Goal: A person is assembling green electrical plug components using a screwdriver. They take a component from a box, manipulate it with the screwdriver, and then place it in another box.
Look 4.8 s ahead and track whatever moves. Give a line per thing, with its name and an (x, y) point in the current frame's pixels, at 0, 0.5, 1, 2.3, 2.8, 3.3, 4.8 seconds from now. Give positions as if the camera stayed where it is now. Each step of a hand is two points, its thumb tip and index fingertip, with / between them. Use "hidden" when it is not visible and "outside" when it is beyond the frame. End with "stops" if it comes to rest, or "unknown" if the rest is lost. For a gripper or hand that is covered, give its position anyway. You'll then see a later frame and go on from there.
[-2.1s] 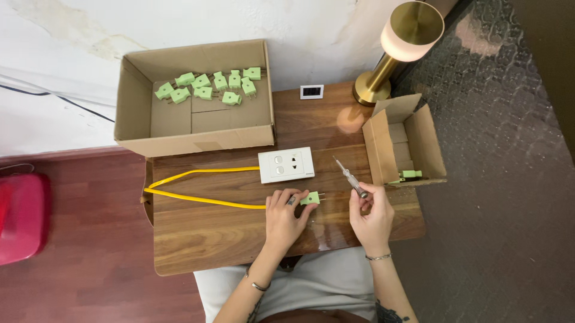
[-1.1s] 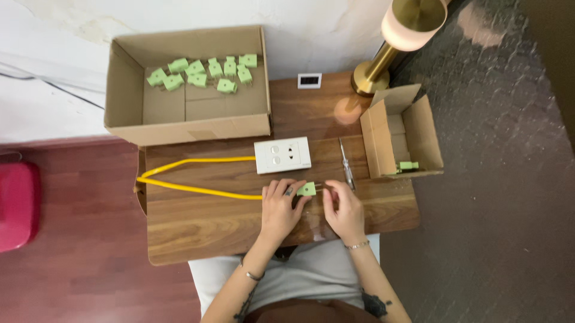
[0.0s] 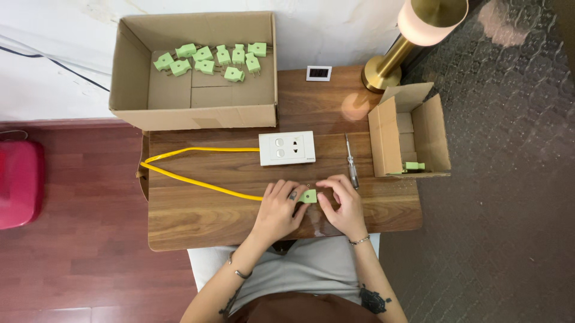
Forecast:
green plug cover half: (308, 196) (308, 196) (307, 193) (320, 176) (318, 175) (315, 178) (317, 171)
left hand: (306, 205)/(307, 189) (305, 205)/(306, 189) (292, 196)/(292, 194) stops
right hand: (319, 194)/(317, 185) (307, 202)/(310, 190) (308, 199)/(310, 187) (319, 183)/(326, 170) (322, 181)/(320, 169) (318, 183)/(314, 175) (327, 190)/(322, 187)

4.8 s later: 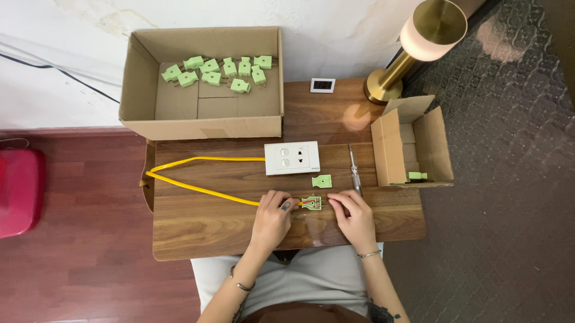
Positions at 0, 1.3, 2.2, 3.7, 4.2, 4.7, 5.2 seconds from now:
brass plug pin: (323, 206) (323, 206) (323, 206) (325, 196) stops
left hand: (297, 204)/(296, 205) (297, 204)/(296, 204) (296, 204)/(296, 205) (296, 204)/(296, 204) (297, 205)/(297, 204) (288, 193)/(289, 192) (294, 180)/(295, 180)
right hand: (332, 200)/(327, 197) (335, 195)/(334, 196) (322, 208)/(322, 206) (327, 204)/(326, 200) (319, 211)/(319, 199) stops

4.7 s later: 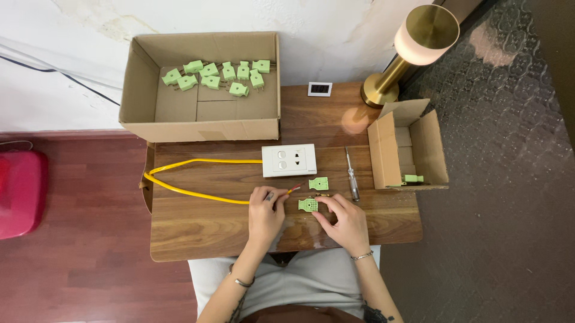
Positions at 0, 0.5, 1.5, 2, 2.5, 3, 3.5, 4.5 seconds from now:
brass plug pin: (321, 196) (321, 196) (321, 196) (322, 197) (323, 197) (323, 198) (319, 208) (319, 208)
left hand: (285, 195)/(286, 194) (290, 182)/(291, 182) (306, 209)/(304, 198) stops
right hand: (315, 214)/(315, 201) (315, 213)/(315, 202) (316, 214)/(315, 201) (329, 201)/(326, 199) (330, 200)/(329, 197) (329, 201)/(328, 200) (322, 207)/(321, 208) (319, 208)/(319, 208)

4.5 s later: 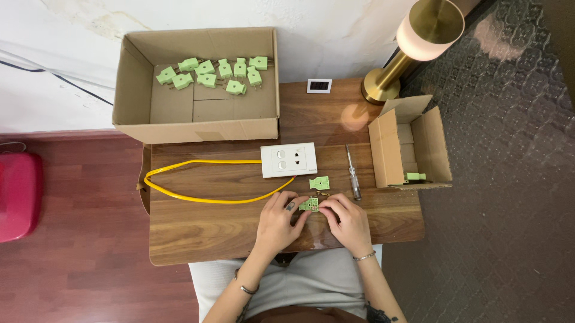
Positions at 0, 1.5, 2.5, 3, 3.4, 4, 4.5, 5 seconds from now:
green plug cover half: (320, 183) (320, 183) (317, 183) (321, 184) (325, 185) (325, 184) (319, 200) (311, 206)
right hand: (320, 208)/(320, 208) (326, 202)/(324, 203) (324, 190)/(319, 182) (327, 190)/(322, 182) (331, 188)/(331, 180) (326, 192)/(331, 179) (319, 209)/(322, 193) (315, 212)/(313, 198)

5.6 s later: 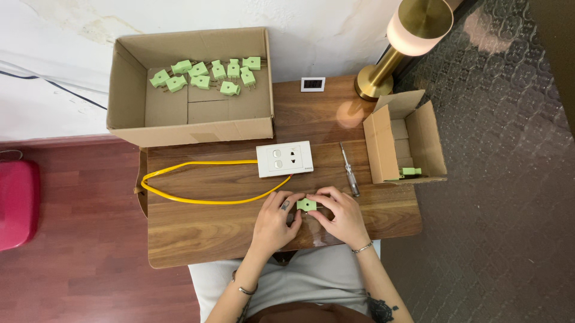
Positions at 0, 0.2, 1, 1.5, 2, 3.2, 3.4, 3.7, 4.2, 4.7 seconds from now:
left hand: (297, 211)/(304, 195) (302, 211)/(304, 198) (300, 211)/(303, 206) (306, 213)/(307, 197) (290, 200)/(293, 194) (306, 208)/(305, 205) (307, 208)/(306, 205) (307, 208)/(306, 205) (308, 210)/(307, 201) (305, 212)/(308, 204)
right hand: (309, 211)/(308, 197) (310, 211)/(308, 199) (312, 211)/(314, 209) (312, 210)/(314, 210) (311, 212)/(314, 211) (313, 210)/(314, 206) stops

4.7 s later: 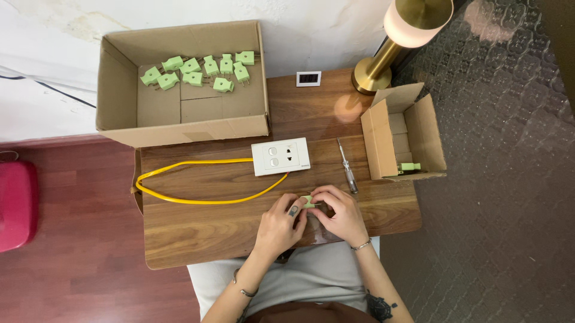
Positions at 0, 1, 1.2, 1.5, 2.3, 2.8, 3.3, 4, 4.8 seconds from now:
clear-handled tester screwdriver: (347, 166) (347, 166) (347, 166) (347, 166) (347, 166) (347, 166) (347, 166) (348, 169) (339, 216)
green plug base half: (307, 204) (307, 201) (304, 192) (303, 190) (305, 191) (307, 193) (308, 195) (307, 190) (306, 191)
left hand: (303, 211)/(306, 203) (301, 210)/(304, 197) (303, 203)/(301, 193) (302, 199)/(302, 192) (303, 199)/(302, 192) (306, 203)/(305, 193) (308, 205)/(307, 194) (304, 200)/(305, 193) (304, 199)/(306, 196)
right hand: (310, 208)/(311, 202) (319, 201)/(317, 189) (319, 196)/(315, 190) (315, 196)/(311, 193) (316, 193)/(315, 195) (311, 198)/(312, 199) (311, 198)/(315, 198) (347, 182)/(356, 178) (350, 226)/(348, 219)

